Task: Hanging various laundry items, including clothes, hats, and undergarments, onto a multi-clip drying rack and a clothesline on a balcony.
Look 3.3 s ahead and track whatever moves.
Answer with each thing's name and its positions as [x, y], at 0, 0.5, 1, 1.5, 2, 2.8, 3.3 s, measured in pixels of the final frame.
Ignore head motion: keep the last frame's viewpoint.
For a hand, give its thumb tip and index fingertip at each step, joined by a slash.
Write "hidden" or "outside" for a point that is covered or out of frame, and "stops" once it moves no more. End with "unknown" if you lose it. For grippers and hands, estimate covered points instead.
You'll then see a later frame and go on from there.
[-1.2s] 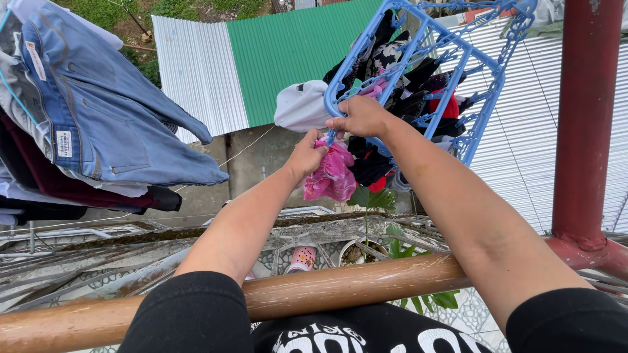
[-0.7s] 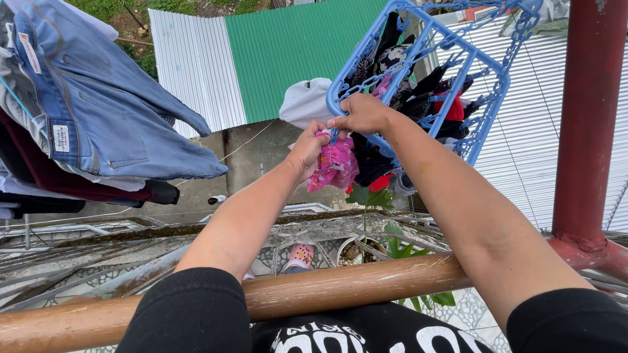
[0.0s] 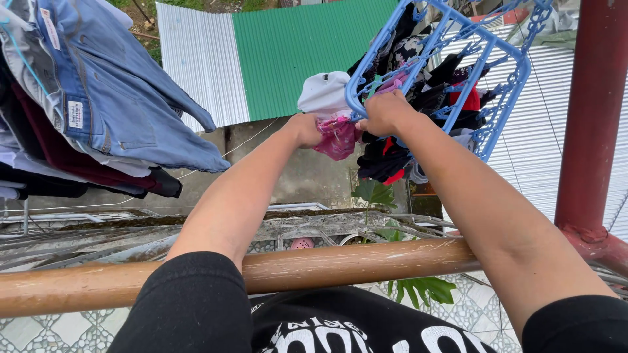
pink patterned undergarment: [336, 137] [272, 174] stops
blue multi-clip drying rack: [440, 76] [419, 103] stops
left hand: [323, 136]/[326, 124] [279, 140]/[272, 136] [206, 100]/[208, 100] [147, 86]/[151, 95] [151, 102]/[154, 109] [150, 103]/[150, 110] [144, 103]/[145, 111]
right hand: [358, 129]/[375, 117] [293, 127]/[311, 111] [212, 127]/[233, 118] [175, 98]/[200, 99] [184, 101]/[209, 107] [183, 102]/[209, 109] [178, 104]/[205, 111]

